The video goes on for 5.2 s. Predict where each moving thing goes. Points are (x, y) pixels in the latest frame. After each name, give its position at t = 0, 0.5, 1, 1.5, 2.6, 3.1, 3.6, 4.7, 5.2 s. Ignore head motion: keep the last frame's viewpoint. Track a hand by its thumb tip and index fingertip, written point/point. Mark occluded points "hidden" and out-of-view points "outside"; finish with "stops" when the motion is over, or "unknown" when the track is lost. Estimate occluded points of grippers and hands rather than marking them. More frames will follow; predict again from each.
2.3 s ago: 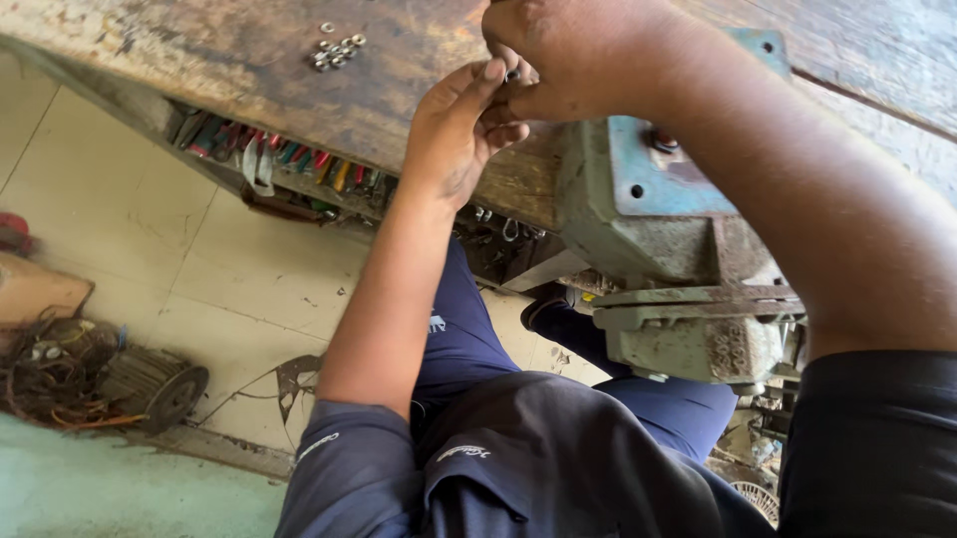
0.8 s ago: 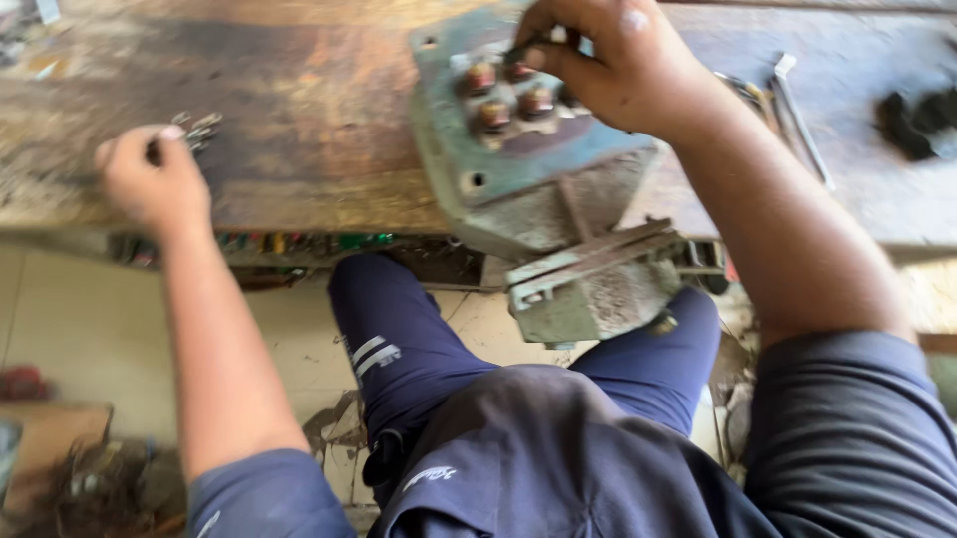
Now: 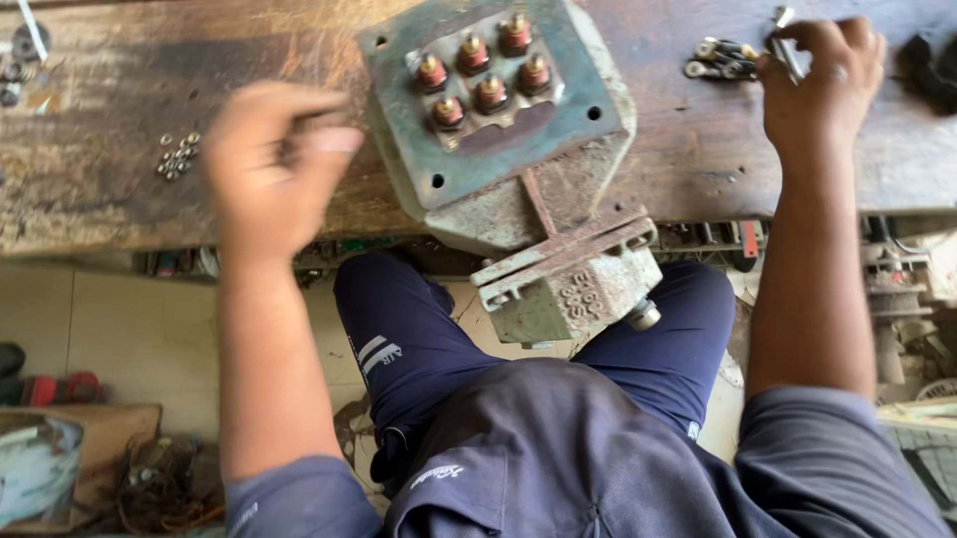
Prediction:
dark grey cleaning rag: hidden hidden hidden hidden hidden hidden (587, 52) (576, 154) (577, 152)
left hand: (328, 134)/(318, 114) (447, 123)/(437, 104) (435, 152)/(427, 124) (447, 127)/(442, 107) (463, 229)/(448, 189) (520, 187)/(491, 152) (373, 172)/(354, 156) (385, 142)/(370, 135) (399, 145)/(380, 139)
right hand: (771, 76)/(784, 53) (771, 94)/(773, 98) (764, 129)/(767, 121) (722, 88)/(742, 95) unknown

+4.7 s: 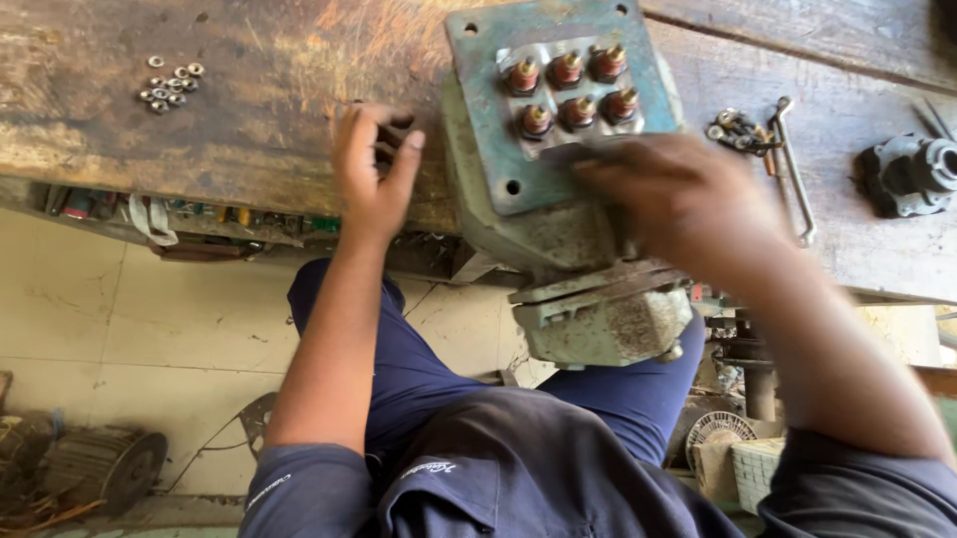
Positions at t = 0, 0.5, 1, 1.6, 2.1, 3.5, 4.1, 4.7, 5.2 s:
dark grey cleaning rag: (613, 187) (632, 189) (625, 179) (690, 165) (630, 165) (674, 204) (645, 159) (594, 163) (614, 185)
left hand: (421, 130)/(406, 119) (439, 137)/(418, 125) (445, 141)/(424, 129) (447, 143)/(427, 132) (442, 140)/(422, 132) (455, 150)/(434, 139) (452, 150)/(431, 140) (438, 140)/(423, 132) (437, 143)/(421, 136)
right hand: (636, 211)/(601, 171) (640, 190)/(589, 150) (639, 198)/(598, 147) (684, 186)/(647, 137) (667, 183)/(631, 135) (670, 164)/(633, 129) (672, 182)/(635, 149) (612, 163)/(563, 130) (609, 185)/(558, 162)

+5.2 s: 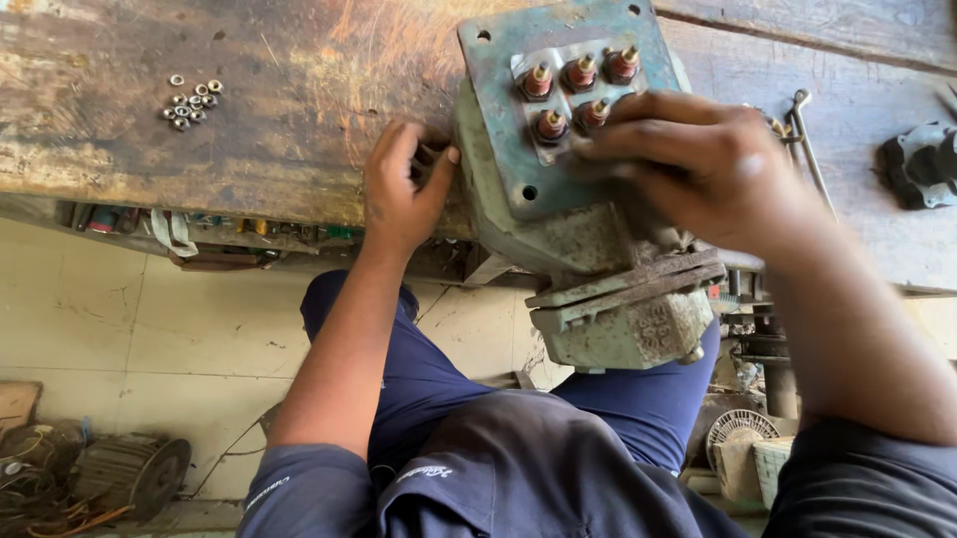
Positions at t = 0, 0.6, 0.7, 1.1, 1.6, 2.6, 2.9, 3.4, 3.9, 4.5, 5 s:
green metal terminal box with six studs: (580, 187) (580, 187) (580, 187) (580, 187) (572, 159) (574, 137) (548, 134) (593, 145) (531, 123) (541, 133) (541, 133)
dark grey cleaning rag: (631, 187) (558, 144) (560, 153) (790, 100) (663, 68) (664, 120) (650, 144) (671, 150) (670, 261) (642, 323) (650, 275)
left hand: (451, 149)/(435, 142) (461, 147)/(448, 136) (464, 146)/(448, 134) (466, 142)/(449, 132) (617, 352)/(560, 260) (416, 193)/(424, 160) (350, 168)/(343, 128) (567, 323)/(458, 243) (380, 194)/(321, 78) (362, 160)/(331, 83) (374, 169)/(348, 95)
right hand: (625, 186)/(574, 165) (543, 85)/(524, 66) (569, 128)/(544, 113) (842, 39)/outside outside outside (719, 48)/(757, 27) (736, 72)/(762, 46) (708, 242)/(757, 207) (617, 238)/(583, 210) (698, 214)/(661, 178)

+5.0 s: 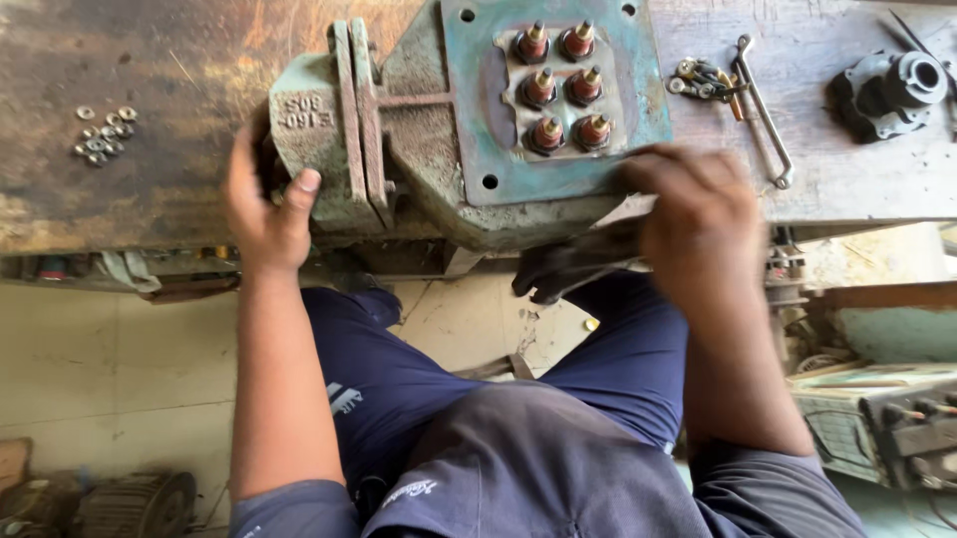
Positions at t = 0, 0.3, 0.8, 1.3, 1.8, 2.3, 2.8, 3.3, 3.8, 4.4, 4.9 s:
dark grey cleaning rag: (601, 247) (582, 264) (629, 235) (622, 228) (640, 168) (648, 187) (653, 214) (642, 194) (637, 191) (652, 211) (640, 264)
left hand: (307, 176)/(272, 103) (308, 172)/(272, 104) (304, 173)/(271, 106) (299, 172)/(266, 106) (292, 171)/(256, 110) (291, 172)/(255, 109) (295, 167)/(260, 106) (296, 163)/(265, 103) (299, 162)/(269, 103) (303, 163)/(270, 103) (454, 234)/(437, 204)
right hand: (639, 178)/(598, 147) (616, 215)/(587, 179) (675, 178)/(643, 150) (677, 157)/(638, 145) outside (650, 122)/(632, 98) (681, 159)/(663, 145) (659, 130)/(644, 107) (658, 127)/(647, 104) (683, 140)/(658, 125) (653, 191)/(621, 164)

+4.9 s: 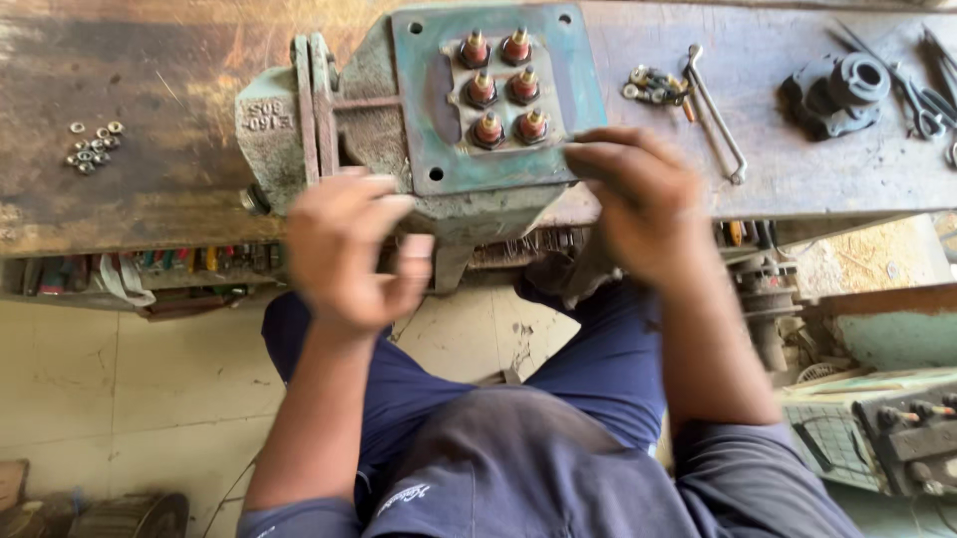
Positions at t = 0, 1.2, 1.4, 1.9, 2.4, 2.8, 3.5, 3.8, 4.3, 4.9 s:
dark grey cleaning rag: (591, 254) (595, 267) (604, 235) (585, 267) (581, 274) (635, 243) (598, 210) (577, 152) (579, 130) (615, 189)
left hand: (405, 226)/(388, 198) (472, 217)/(463, 185) (487, 232)/(470, 197) (542, 287)/(548, 283) (573, 302)/(576, 282) (542, 274)/(524, 226) (443, 129)/(438, 131) stops
right hand: (599, 185)/(566, 160) (635, 199)/(603, 172) (650, 208)/(661, 180) (639, 230)/(649, 207) (589, 290)/(621, 258) (678, 189)/(677, 171) (649, 174)/(606, 165) (596, 115)/(576, 108) (593, 103)/(562, 97) (648, 162)/(606, 161)

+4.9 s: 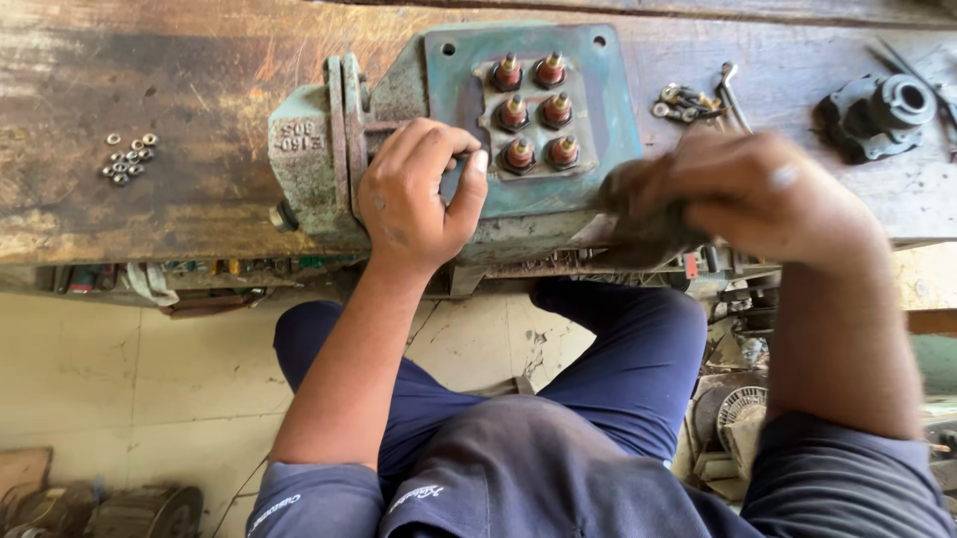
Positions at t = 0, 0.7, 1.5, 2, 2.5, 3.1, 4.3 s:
dark grey cleaning rag: (646, 217) (569, 183) (584, 188) (591, 185) (645, 167) (570, 198) (602, 166)
left hand: (476, 153)/(470, 152) (484, 149)/(474, 143) (485, 136)/(474, 137) (483, 135)/(470, 134) (486, 134)/(472, 138) (466, 126)/(461, 121) (474, 136)/(469, 136)
right hand: (682, 191)/(638, 189) (583, 162)/(560, 105) (590, 154)/(562, 113) (590, 139)/(565, 108) (654, 121)/(631, 82) (538, 151)/(510, 119) (655, 113)/(600, 101)

